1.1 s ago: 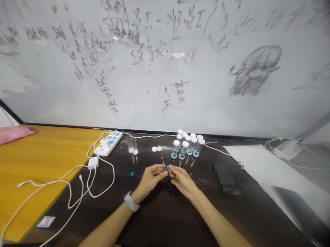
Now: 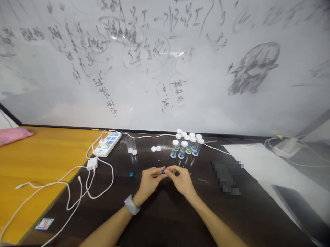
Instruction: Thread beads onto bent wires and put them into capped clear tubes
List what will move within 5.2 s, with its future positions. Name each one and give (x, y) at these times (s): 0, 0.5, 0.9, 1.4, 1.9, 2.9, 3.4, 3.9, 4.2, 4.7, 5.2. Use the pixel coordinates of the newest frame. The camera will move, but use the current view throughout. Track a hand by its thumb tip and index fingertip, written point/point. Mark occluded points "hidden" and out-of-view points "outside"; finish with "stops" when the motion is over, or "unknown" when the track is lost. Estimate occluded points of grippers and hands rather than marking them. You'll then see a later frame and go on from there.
L-shaped metal wire: hidden hidden hidden hidden (172, 173) (169, 168) (169, 168) (174, 168) (171, 170) stops
right hand: (166, 169)/(165, 172) (168, 172)/(165, 175) (169, 172)/(165, 174) (173, 166)/(168, 167) (174, 173)/(174, 176) (169, 168)/(169, 167) (169, 167)/(169, 166) (168, 170)/(168, 171) (168, 170)/(172, 164) (170, 169)/(172, 162) (169, 171)/(170, 163)

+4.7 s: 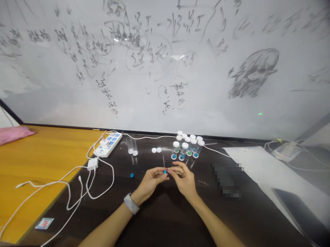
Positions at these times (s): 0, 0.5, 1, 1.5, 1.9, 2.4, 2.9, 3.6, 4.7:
right hand: (170, 170)/(173, 164) (169, 173)/(171, 164) (168, 176)/(171, 178) (171, 176)/(168, 176) (170, 174)/(171, 177) (169, 173)/(170, 178) (170, 172)/(169, 173) (171, 174)/(166, 174) (170, 173)/(169, 176)

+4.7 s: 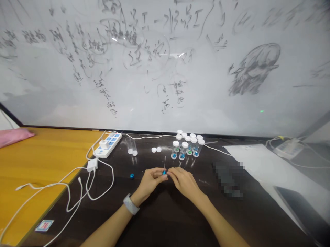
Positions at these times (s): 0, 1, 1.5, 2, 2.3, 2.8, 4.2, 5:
blue bead on a bent wire: (164, 173) (161, 169) (159, 167) (158, 167) (160, 168) (160, 167) (163, 169) (164, 170)
L-shaped metal wire: (169, 172) (167, 169) (169, 167) (164, 183) stops
small black bead: hidden hidden hidden hidden (180, 168) (163, 169) (166, 169) (167, 170)
left hand: (168, 177)/(167, 170) (164, 172)/(164, 166) (161, 167)/(160, 165) (160, 167)/(158, 164) (159, 167)/(159, 164) (160, 168)/(159, 164) (163, 170)/(162, 167) (164, 171)/(163, 169)
right hand: (170, 173)/(169, 176) (172, 170)/(170, 171) (174, 170)/(172, 171) (175, 171)/(173, 170) (184, 167)/(183, 166) (167, 171)/(164, 172) (168, 170)/(166, 168) (171, 172)/(169, 174)

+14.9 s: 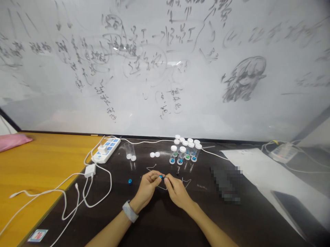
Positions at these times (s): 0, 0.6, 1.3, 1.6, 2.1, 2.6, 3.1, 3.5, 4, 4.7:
blue bead on a bent wire: (161, 177) (166, 180) (172, 174) (169, 176) (174, 169) (166, 176) (162, 175) (158, 178) (155, 178) (156, 183)
clear tube with white base: (133, 152) (133, 152) (133, 152) (132, 154) (148, 170) (158, 178) (158, 177) (159, 177) (159, 175) (161, 179)
right hand: (165, 179)/(165, 186) (165, 177)/(163, 180) (172, 169)/(171, 170) (169, 171)/(168, 171) (177, 166)/(175, 164) (170, 173)/(170, 172) (173, 170)/(170, 168) (169, 176)/(165, 176) (169, 175)/(165, 171) (168, 176)/(161, 183)

